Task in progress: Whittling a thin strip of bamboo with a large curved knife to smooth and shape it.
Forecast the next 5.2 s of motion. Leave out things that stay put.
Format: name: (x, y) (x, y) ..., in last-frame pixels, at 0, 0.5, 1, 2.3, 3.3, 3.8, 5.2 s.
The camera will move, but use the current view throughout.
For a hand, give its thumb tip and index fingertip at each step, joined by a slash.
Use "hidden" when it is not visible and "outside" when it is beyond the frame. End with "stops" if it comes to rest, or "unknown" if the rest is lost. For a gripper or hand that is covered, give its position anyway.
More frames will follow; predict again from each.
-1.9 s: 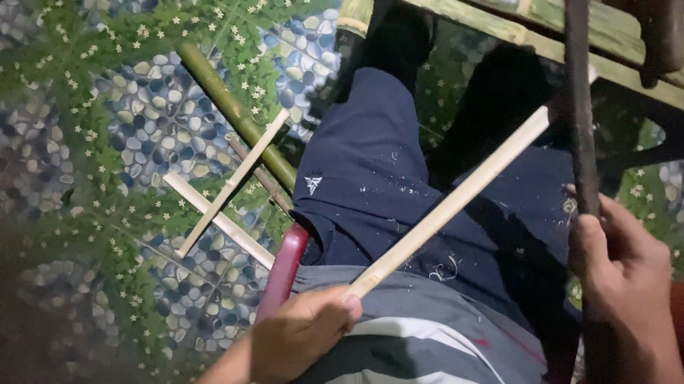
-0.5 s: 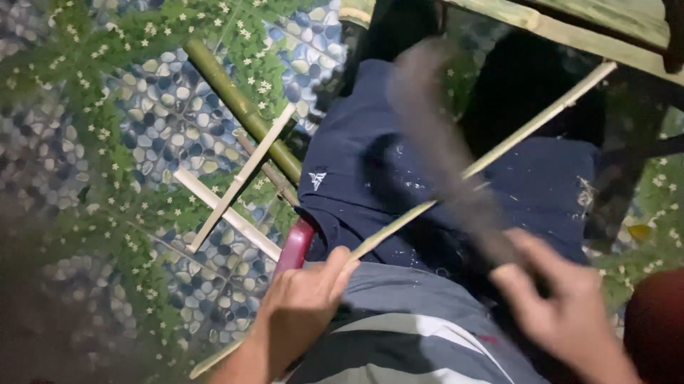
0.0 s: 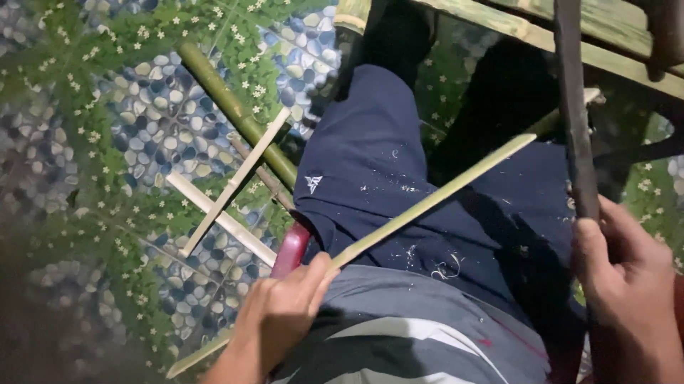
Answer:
large curved knife: (577, 139) (510, 157) (411, 235) (418, 205) (365, 261) (378, 266) (369, 269)
long thin bamboo strip: (401, 221) (398, 212) (417, 212) (419, 182) (410, 178) (420, 173) (414, 179)
low bamboo slat table: (545, 23) (545, 23) (545, 23) (545, 23) (545, 23) outside (498, 30)
left hand: (332, 276)/(325, 271) (323, 270)/(321, 266) (334, 277)/(330, 267) (342, 268)/(343, 287) (348, 246)/(322, 313) (339, 253)/(317, 314) (339, 259)/(329, 306)
right hand: (580, 226)/(576, 201) (541, 257)/(552, 202) (481, 310)/(482, 247) (481, 290)/(480, 230) (460, 301)/(440, 255) (546, 71)/(539, 53) (543, 128)/(551, 134)

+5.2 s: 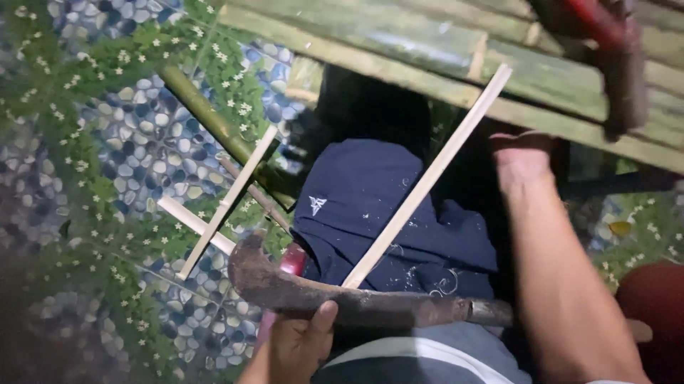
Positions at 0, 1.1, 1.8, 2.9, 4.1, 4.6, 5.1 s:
large curved knife: (363, 307) (385, 331) (440, 246) (361, 351) (478, 265) (516, 243) (504, 256)
long thin bamboo strip: (404, 213) (432, 239) (396, 261) (500, 314) (424, 325) (396, 340) (400, 325)
low bamboo slat table: (481, 53) (471, 144) stops
left hand: (333, 299)/(325, 349) (347, 354)/(339, 358) (349, 319)/(345, 370) outside outside outside outside
right hand: (530, 145)/(539, 150) (454, 353)/(453, 316) (465, 336)/(483, 309) outside/(394, 346) (496, 330)/(470, 315) (522, 308)/(493, 285) (513, 315)/(477, 293)

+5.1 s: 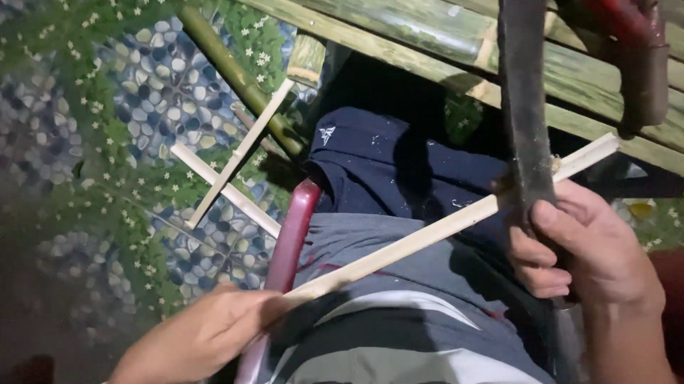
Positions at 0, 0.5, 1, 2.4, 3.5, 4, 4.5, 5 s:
large curved knife: (531, 155) (527, 147) (508, 149) (457, 171) (513, 151) (562, 142) (550, 138) (406, 177)
long thin bamboo strip: (411, 243) (381, 252) (382, 252) (417, 237) (434, 228) (452, 226) (470, 202) (483, 180)
left hand: (273, 297)/(288, 328) (259, 309)/(250, 344) (267, 308)/(285, 330) (294, 297)/(315, 324) (315, 301)/(313, 332) (328, 309)/(329, 320) (302, 309)/(336, 267) (392, 240)/(382, 274)
right hand: (535, 213)/(496, 200) (528, 209)/(497, 197) (519, 205)/(500, 203) (485, 242)/(471, 240) (529, 211)/(498, 187) (559, 202)/(523, 182) (550, 199)/(526, 177) (434, 252)/(411, 256)

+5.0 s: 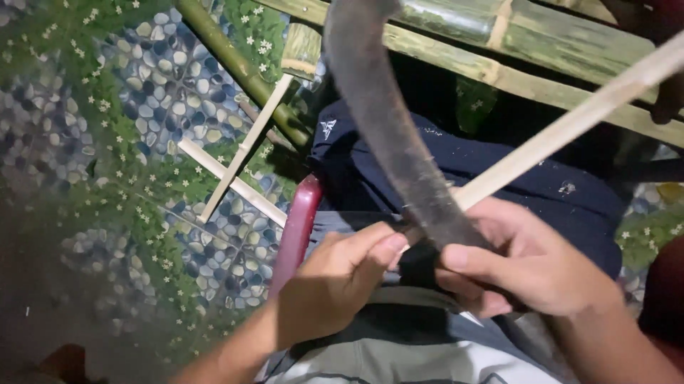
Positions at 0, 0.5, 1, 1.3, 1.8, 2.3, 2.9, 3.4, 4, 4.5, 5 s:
large curved knife: (411, 176) (547, 127) (420, 172) (371, 194) (416, 168) (410, 171) (408, 177) (406, 181) (439, 157) (500, 148) (559, 135)
long thin bamboo strip: (497, 178) (473, 192) (506, 184) (505, 171) (482, 180) (489, 174) (497, 179) (491, 179) (482, 173) (462, 196) (465, 203)
left hand: (397, 244)/(387, 278) (335, 280)/(323, 312) (373, 260)/(370, 289) (377, 257)/(371, 287) (339, 274)/(322, 311) (345, 270)/(327, 310) (358, 261)/(343, 301) (345, 265)/(325, 305) (331, 275)/(313, 308) (331, 276)/(325, 311) (298, 297)/(311, 301)
right hand: (441, 259)/(418, 261) (540, 194)/(508, 165) (450, 258)/(453, 276) (416, 273)/(429, 291) (452, 244)/(448, 247) (456, 242)/(446, 235) (442, 259)/(452, 282) (436, 255)/(448, 278) (471, 232)/(447, 212) (510, 214)/(482, 188) (552, 191)/(519, 174)

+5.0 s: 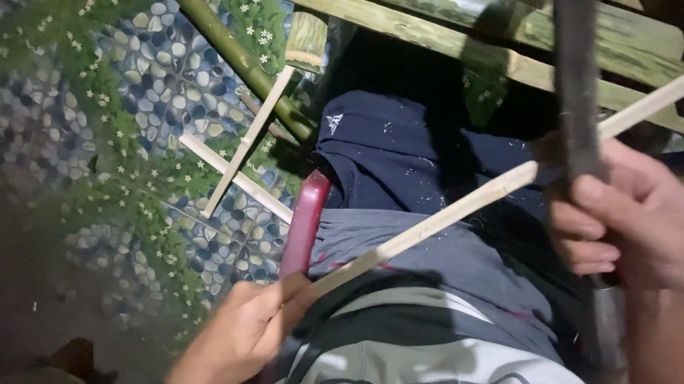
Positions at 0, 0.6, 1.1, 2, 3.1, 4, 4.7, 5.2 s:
large curved knife: (579, 128) (473, 159) (449, 160) (530, 145) (429, 180) (466, 158) (515, 136) (463, 151)
long thin bamboo strip: (476, 199) (471, 197) (484, 185) (469, 189) (490, 208) (473, 203) (454, 187) (433, 182)
left hand: (304, 297)/(317, 300) (313, 288)/(328, 290) (304, 286)/(314, 309) (350, 282)/(331, 296) (347, 278)/(338, 285) (303, 291)/(305, 295) (283, 296)/(272, 313) (285, 292)/(279, 309)
right hand: (570, 188)/(534, 170) (498, 238)/(473, 232) (489, 246)/(476, 236) (527, 210)/(508, 171) (470, 270)/(478, 293) (472, 247)/(471, 254) (510, 206)/(490, 229) (498, 216)/(480, 241)

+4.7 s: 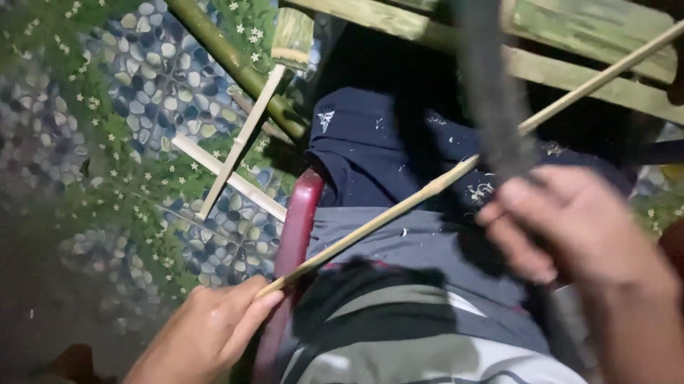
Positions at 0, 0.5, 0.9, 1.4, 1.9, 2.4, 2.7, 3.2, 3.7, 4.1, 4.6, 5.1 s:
large curved knife: (500, 128) (449, 145) (525, 122) (433, 159) (404, 165) (417, 160) (545, 126) (548, 116) outside outside (577, 255) (598, 237)
long thin bamboo strip: (444, 181) (422, 177) (425, 165) (460, 155) (467, 182) (470, 174) (449, 183) (455, 180) (544, 176) hidden outside outside
left hand: (275, 297)/(265, 316) (276, 293)/(271, 311) (269, 291)/(260, 310) (282, 272)/(255, 291) (283, 269)/(265, 286) (286, 266)/(256, 287) (279, 277)/(257, 292) (294, 282)/(281, 286) (299, 299)/(287, 312) (317, 343)/(294, 374) (324, 337)/(319, 353) (336, 336)/(332, 337)
right hand: (498, 198)/(480, 223) (485, 210)/(469, 235) (526, 180)/(506, 204) (465, 221)/(455, 250) (451, 233)/(453, 259) (460, 230)/(454, 254) (543, 172)/(524, 202) (549, 179)/(530, 205) outside/(627, 263) outside/(623, 351) (568, 354)/(543, 347) (575, 339)/(555, 334)

